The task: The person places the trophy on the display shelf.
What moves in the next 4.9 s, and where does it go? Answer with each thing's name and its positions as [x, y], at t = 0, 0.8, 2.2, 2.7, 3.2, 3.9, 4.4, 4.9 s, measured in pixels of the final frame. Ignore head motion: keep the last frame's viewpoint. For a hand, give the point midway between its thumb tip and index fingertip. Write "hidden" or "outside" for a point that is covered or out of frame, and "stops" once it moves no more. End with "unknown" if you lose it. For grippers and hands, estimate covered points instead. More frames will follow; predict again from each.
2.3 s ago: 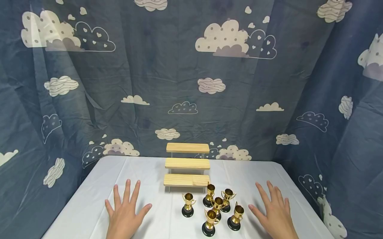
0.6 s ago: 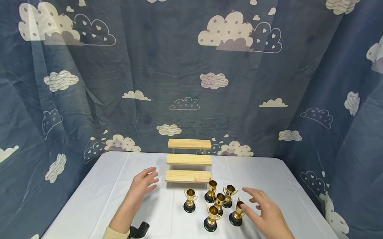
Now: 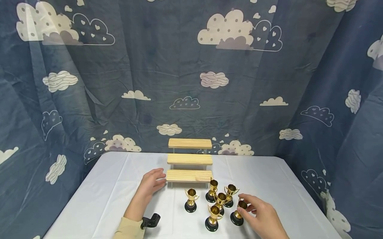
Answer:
small gold trophy with black base: [239, 213] [239, 213] [243, 212] [247, 206] [251, 197] [253, 184] [250, 175] [242, 167]
left hand: [169, 169] [174, 174] stops
right hand: [242, 201] [242, 203] [248, 202] [254, 197] [257, 188] [261, 176] [257, 168] [250, 160]

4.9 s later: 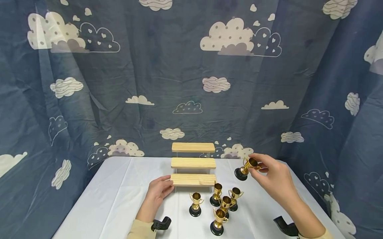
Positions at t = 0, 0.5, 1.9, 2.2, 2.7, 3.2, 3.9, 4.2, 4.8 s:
small gold trophy with black base: [247, 169] [237, 163] [218, 148] [213, 146] [203, 142] [198, 138] [194, 137] stops
right hand: [254, 162] [244, 156] [225, 142] [219, 139] [208, 135] [203, 131] [199, 130] stops

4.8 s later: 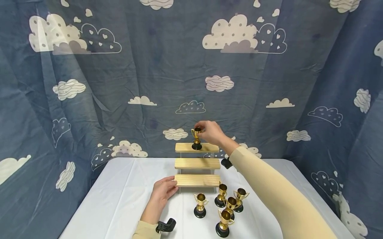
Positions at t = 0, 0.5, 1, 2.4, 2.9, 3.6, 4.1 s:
right hand: [201, 131] [201, 131] [201, 130] [215, 130] [222, 140] [231, 160] [234, 172]

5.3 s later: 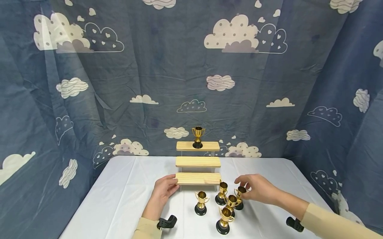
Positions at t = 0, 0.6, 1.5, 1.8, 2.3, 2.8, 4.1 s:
small gold trophy with black base: [240, 198] [240, 198] [241, 197] [242, 196] [243, 193] [244, 190] [239, 176]
right hand: [242, 191] [243, 191] [245, 191] [246, 189] [247, 187] [249, 183] [245, 170]

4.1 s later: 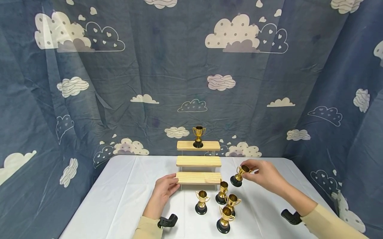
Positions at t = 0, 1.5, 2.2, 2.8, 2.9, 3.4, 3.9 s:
small gold trophy with black base: [240, 176] [221, 161] [208, 157] [196, 153] [195, 152] [190, 151] [188, 153]
right hand: [245, 170] [226, 154] [213, 152] [201, 148] [200, 147] [195, 145] [192, 147]

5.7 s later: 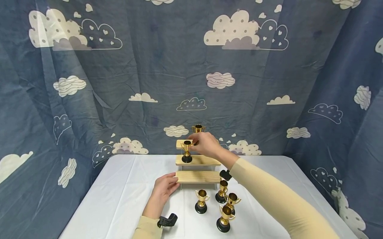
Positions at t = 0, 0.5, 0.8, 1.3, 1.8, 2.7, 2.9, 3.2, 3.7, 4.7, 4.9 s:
right hand: [194, 143] [197, 144] [198, 146] [206, 156] [213, 166] [223, 178] [223, 180] [224, 182] [226, 182] stops

